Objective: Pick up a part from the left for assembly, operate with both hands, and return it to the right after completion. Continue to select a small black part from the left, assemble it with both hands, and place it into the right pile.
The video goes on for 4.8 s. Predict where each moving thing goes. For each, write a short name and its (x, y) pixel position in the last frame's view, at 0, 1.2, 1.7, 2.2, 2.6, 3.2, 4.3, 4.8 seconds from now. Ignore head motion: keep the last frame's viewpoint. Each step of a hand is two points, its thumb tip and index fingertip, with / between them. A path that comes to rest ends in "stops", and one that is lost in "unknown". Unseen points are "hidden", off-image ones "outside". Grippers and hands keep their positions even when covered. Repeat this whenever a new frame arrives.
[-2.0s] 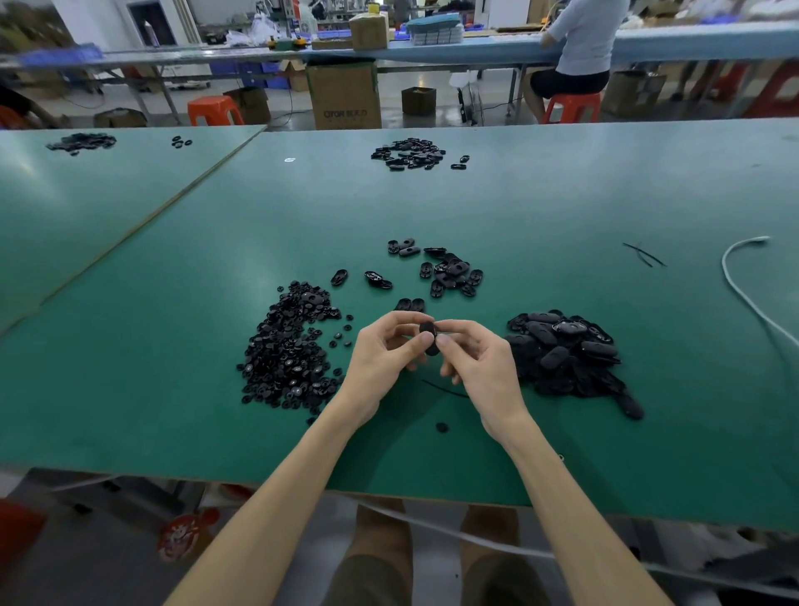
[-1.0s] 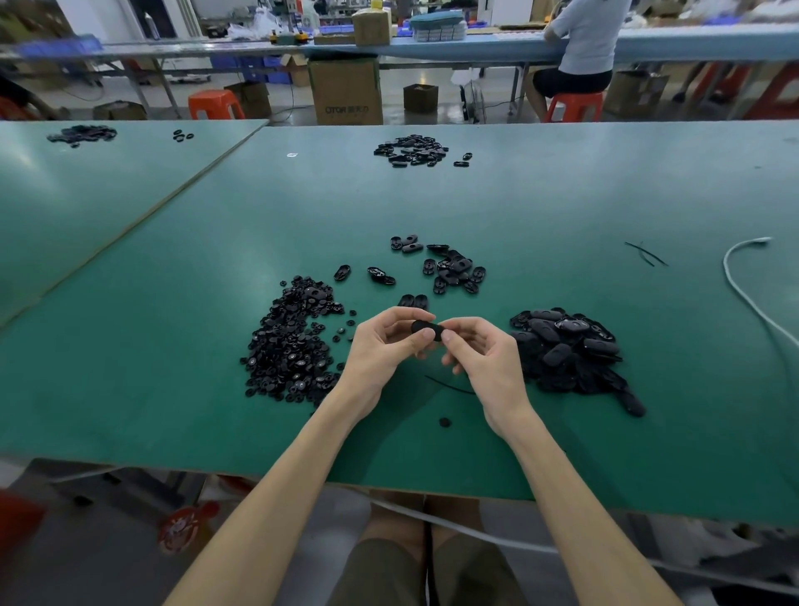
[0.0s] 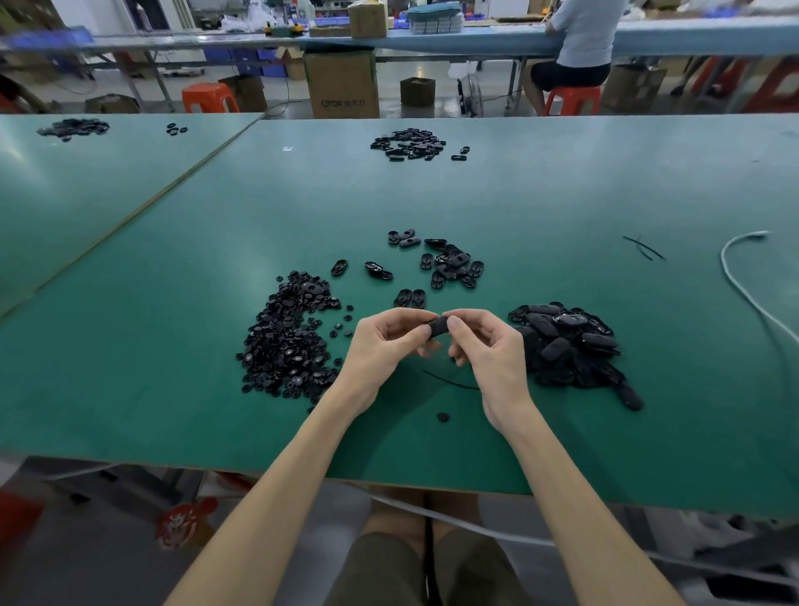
black oval plastic shell: (436, 327) (426, 320) (432, 325) (437, 327) (436, 327) (430, 329) (433, 329) (469, 311)
left hand: (426, 332)/(431, 319) (419, 319)/(424, 311) (426, 327)/(436, 315) (428, 328)/(436, 317) (431, 330)/(434, 321) (425, 335)/(431, 324) (428, 334)/(431, 322) (457, 315)/(460, 304)
right hand: (451, 323)/(447, 321) (427, 340)/(430, 344) (424, 342)/(428, 349) (448, 322)/(443, 330) (444, 326)/(442, 335) stops

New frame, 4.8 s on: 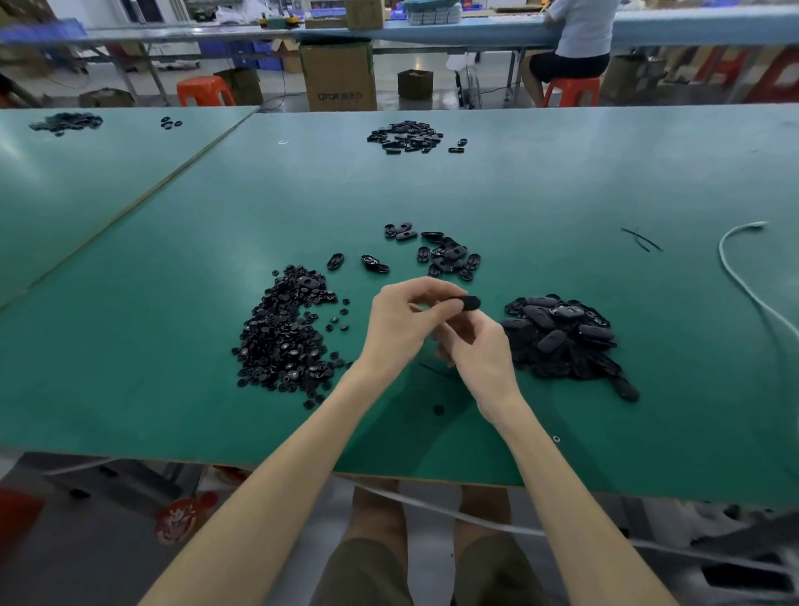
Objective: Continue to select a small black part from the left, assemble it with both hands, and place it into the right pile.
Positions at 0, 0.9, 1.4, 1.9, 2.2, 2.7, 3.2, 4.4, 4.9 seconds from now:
black oval plastic shell: hidden hidden (424, 303) (432, 301) (439, 312) (434, 315) (434, 315) (442, 309) (439, 311)
left hand: (454, 307)/(457, 296) (440, 283)/(461, 275) (427, 306)/(418, 300) (420, 285)/(425, 303) (424, 298)/(427, 314) (334, 314)/(333, 314) (410, 301)/(409, 302) (425, 307)/(422, 305) (436, 314)/(431, 312)
right hand: (435, 321)/(435, 325) (441, 333)/(437, 331) (439, 331)/(436, 328) (447, 320)/(450, 308) (446, 321)/(447, 317) (444, 326)/(444, 323) (444, 326)/(446, 323) (447, 319)/(449, 318) (440, 323)/(446, 325)

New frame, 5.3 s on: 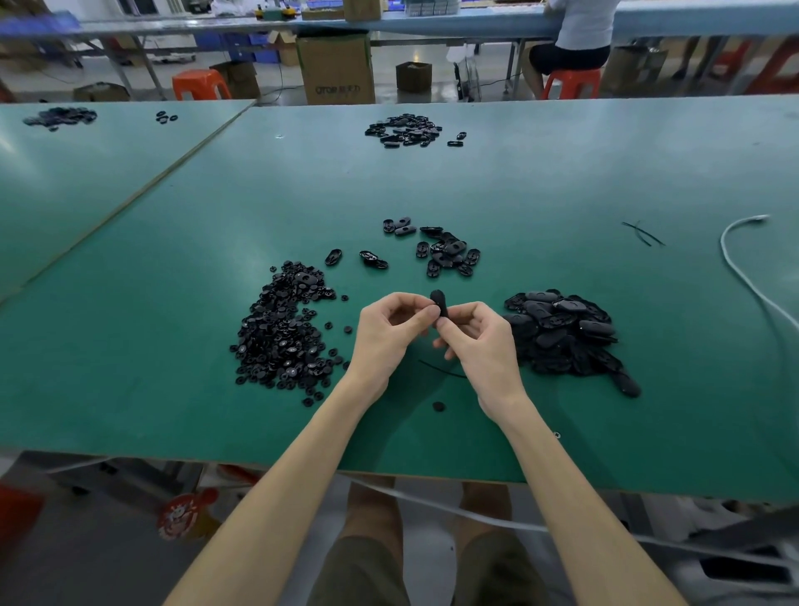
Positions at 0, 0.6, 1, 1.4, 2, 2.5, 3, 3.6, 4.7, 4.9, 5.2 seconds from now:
left hand: (436, 312)/(432, 311) (437, 312)/(429, 307) (435, 309)/(433, 293) (435, 313)/(440, 296) (428, 311)/(439, 297) (427, 312)/(438, 304) stops
right hand: (438, 318)/(444, 321) (437, 323)/(443, 323) (433, 321)/(430, 315) (448, 310)/(446, 309) (458, 304)/(454, 314) (456, 302)/(450, 316) (450, 304)/(449, 315) (450, 304)/(449, 315) (442, 314)/(445, 324) stops

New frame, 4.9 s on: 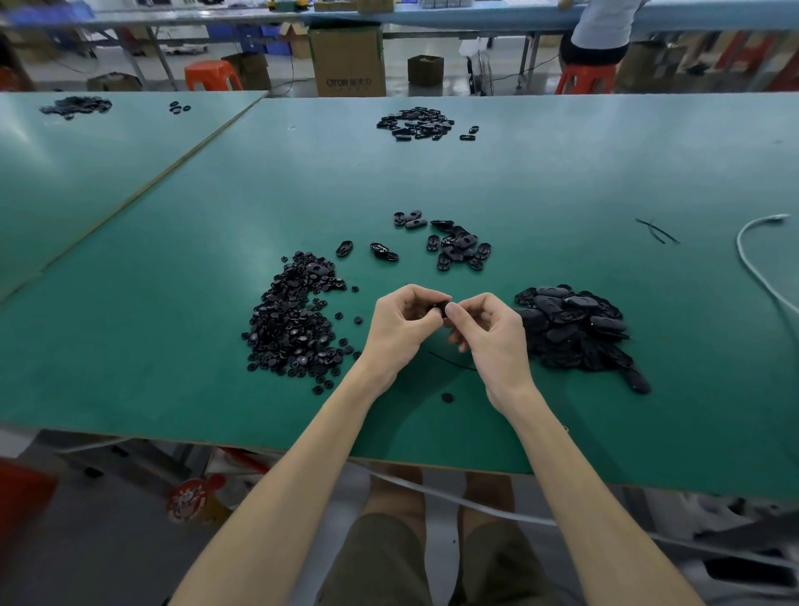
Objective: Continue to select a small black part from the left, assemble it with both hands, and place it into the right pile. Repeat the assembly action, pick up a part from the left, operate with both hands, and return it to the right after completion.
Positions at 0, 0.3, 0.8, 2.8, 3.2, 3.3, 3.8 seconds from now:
black oval plastic shell: (444, 309) (446, 307) (451, 305) (563, 296) hidden hidden hidden
black oval plastic shell: hidden hidden hidden (419, 299) (419, 299) (419, 299) (444, 309)
left hand: (437, 314)/(446, 303) (440, 310)/(447, 301) (444, 311)/(447, 299) (545, 299)/(557, 292) (437, 280)/(466, 275) (403, 287)/(430, 285) (439, 312)/(440, 304)
right hand: (449, 308)/(454, 318) (453, 306)/(456, 316) (460, 302)/(459, 312) (510, 297)/(489, 291) (458, 311)/(458, 305) (457, 312)/(458, 305) (454, 308)/(452, 297)

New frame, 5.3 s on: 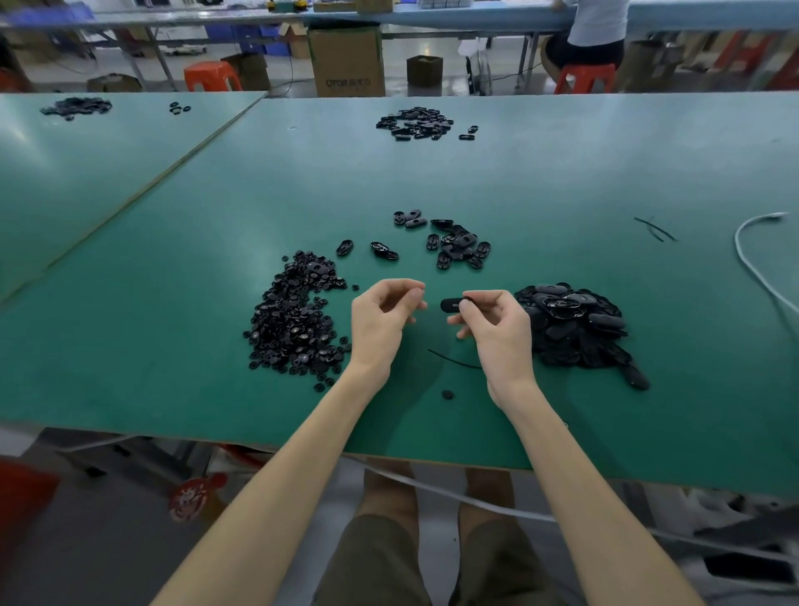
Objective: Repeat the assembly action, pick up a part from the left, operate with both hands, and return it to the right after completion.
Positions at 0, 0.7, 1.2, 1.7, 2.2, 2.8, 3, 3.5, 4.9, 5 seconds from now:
black oval plastic shell: (456, 305) (449, 301) (451, 299) (448, 304) (446, 304) (445, 305) (443, 305) (446, 305) (431, 300) (432, 300)
left hand: (418, 294)/(419, 289) (429, 299)/(428, 287) (428, 298)/(428, 288) (438, 305)/(438, 295) (439, 307)/(440, 297) (439, 308)/(439, 299) (438, 309)/(439, 301) (439, 310)/(441, 302) (437, 301)/(433, 293) (437, 299)/(430, 290)
right hand: (465, 304)/(467, 300) (460, 302)/(462, 301) (461, 300)/(464, 299) (455, 304)/(456, 300) (451, 308)/(452, 301) (449, 309)/(451, 304) (447, 311)/(449, 306) (452, 308)/(449, 301) (442, 309)/(447, 310) (439, 311)/(447, 312)

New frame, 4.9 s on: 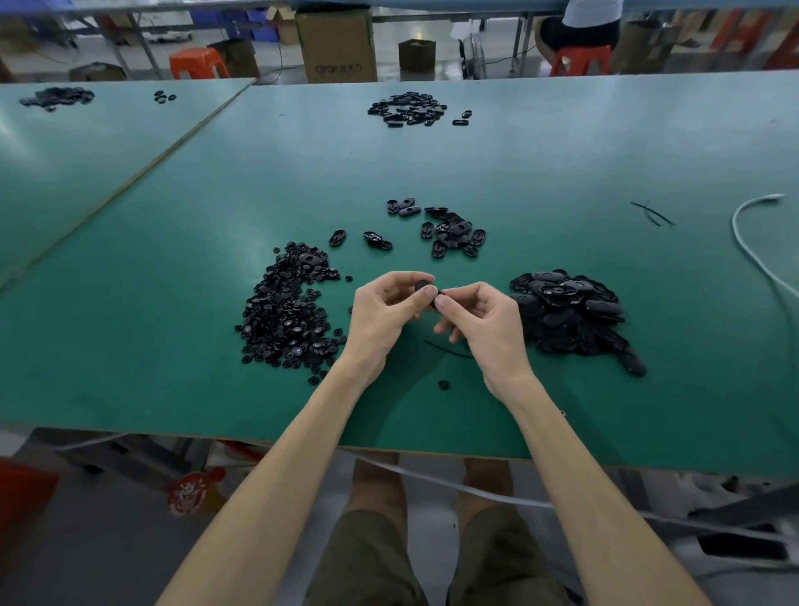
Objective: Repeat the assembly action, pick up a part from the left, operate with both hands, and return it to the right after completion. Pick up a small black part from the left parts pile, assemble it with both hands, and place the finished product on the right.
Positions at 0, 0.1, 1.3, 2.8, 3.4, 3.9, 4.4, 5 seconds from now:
black oval plastic shell: (427, 291) (428, 291) (442, 294) (435, 298) (440, 295) (480, 267) (546, 279) hidden
left hand: (433, 292)/(428, 284) (432, 290)/(426, 280) (438, 303)/(442, 285) (429, 305)/(439, 294) (432, 302)/(438, 288) (470, 274)/(476, 261) (534, 280)/(534, 267) (443, 288)/(457, 280)
right hand: (438, 300)/(443, 301) (435, 302)/(443, 303) (453, 286)/(450, 298) (444, 292)/(445, 304) (450, 287)/(450, 301) (456, 294)/(453, 295) (476, 301)/(456, 295) (515, 280)/(490, 283)

